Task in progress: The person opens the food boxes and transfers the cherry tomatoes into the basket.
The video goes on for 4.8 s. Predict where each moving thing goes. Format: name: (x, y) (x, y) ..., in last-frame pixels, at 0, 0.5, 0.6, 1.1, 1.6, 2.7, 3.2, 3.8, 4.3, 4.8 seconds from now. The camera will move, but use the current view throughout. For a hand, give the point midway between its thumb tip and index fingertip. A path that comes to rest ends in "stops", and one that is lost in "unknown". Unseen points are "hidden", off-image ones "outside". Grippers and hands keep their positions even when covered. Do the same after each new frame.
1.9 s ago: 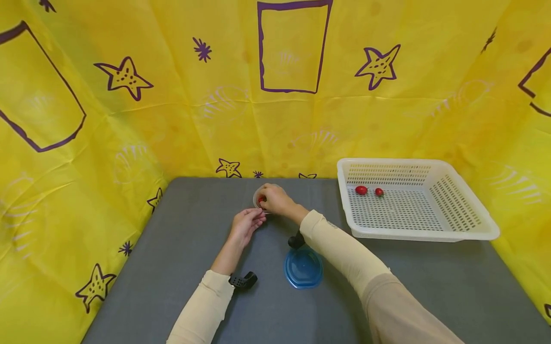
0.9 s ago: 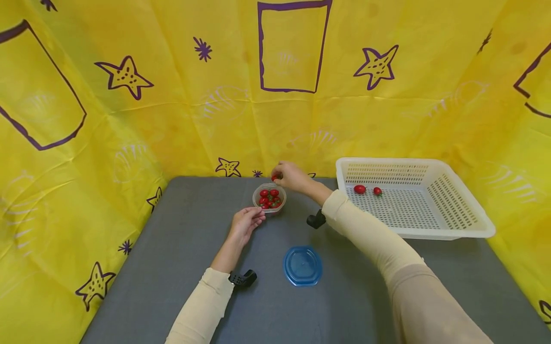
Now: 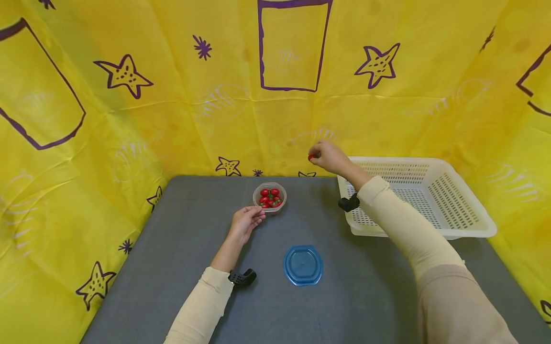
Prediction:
red cherry tomato: (312, 156) (340, 158) (345, 157) (364, 161) (378, 170) (386, 193) (389, 197) stops
right hand: (308, 159) (336, 157) (343, 158) (362, 162) (377, 172) (387, 190) (377, 177) (349, 168) (326, 174) (309, 180)

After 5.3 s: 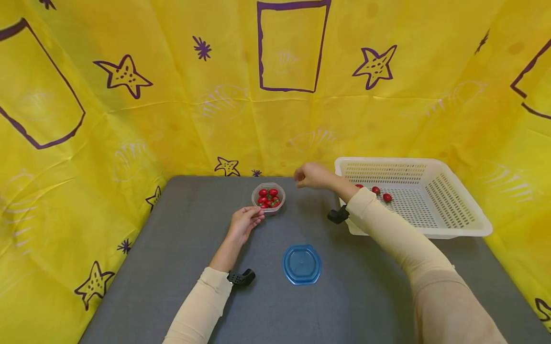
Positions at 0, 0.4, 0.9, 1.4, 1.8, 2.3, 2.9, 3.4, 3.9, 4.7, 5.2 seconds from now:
red cherry tomato: hidden hidden hidden hidden hidden hidden hidden (276, 194) (284, 182) (309, 172) (329, 166)
right hand: (293, 185) (282, 191) (273, 200) (269, 205) (266, 207) (265, 207) (265, 201) (269, 195) (279, 186) (306, 175) (325, 169)

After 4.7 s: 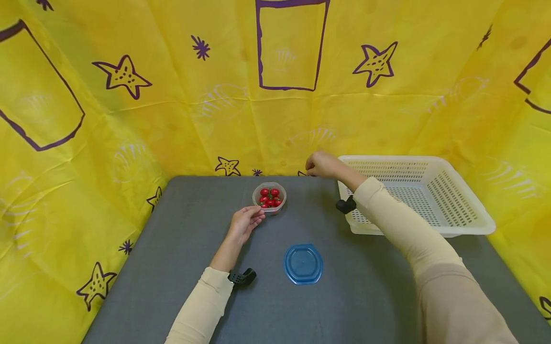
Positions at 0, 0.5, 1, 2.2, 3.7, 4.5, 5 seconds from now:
red cherry tomato: (309, 171) (330, 165) (347, 170) (356, 197) (351, 194) stops
right hand: (306, 174) (325, 168) (343, 170) (350, 194) (307, 170) (275, 185) (270, 193)

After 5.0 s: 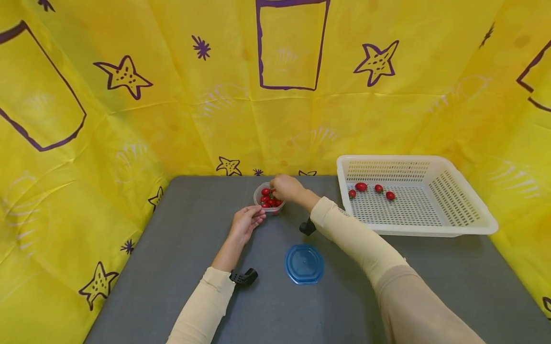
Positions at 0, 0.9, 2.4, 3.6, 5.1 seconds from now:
red cherry tomato: hidden hidden (281, 181) (324, 161) (387, 173)
right hand: (270, 193) (266, 196) (276, 186) (320, 164) (389, 176)

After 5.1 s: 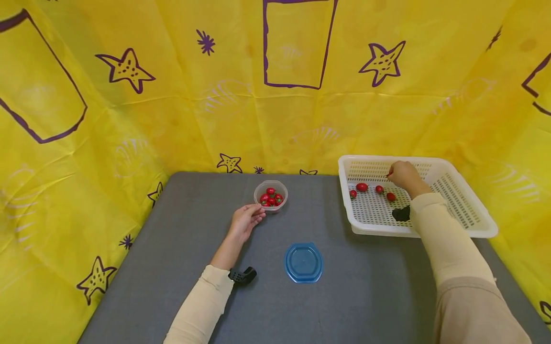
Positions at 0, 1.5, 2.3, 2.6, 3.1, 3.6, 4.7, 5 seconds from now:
red cherry tomato: (390, 174) (404, 195) stops
right hand: (391, 177) (394, 183) (350, 163) (334, 163) (311, 167) (290, 173) (265, 189) (266, 194)

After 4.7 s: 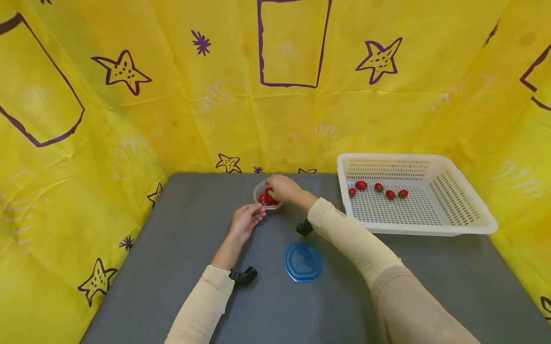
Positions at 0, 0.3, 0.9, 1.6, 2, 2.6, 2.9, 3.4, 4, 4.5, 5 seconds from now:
right hand: (264, 189) (264, 194) (267, 199) (262, 201) (260, 206) (259, 204) (261, 202) (266, 196) (271, 196) (271, 199) (273, 200)

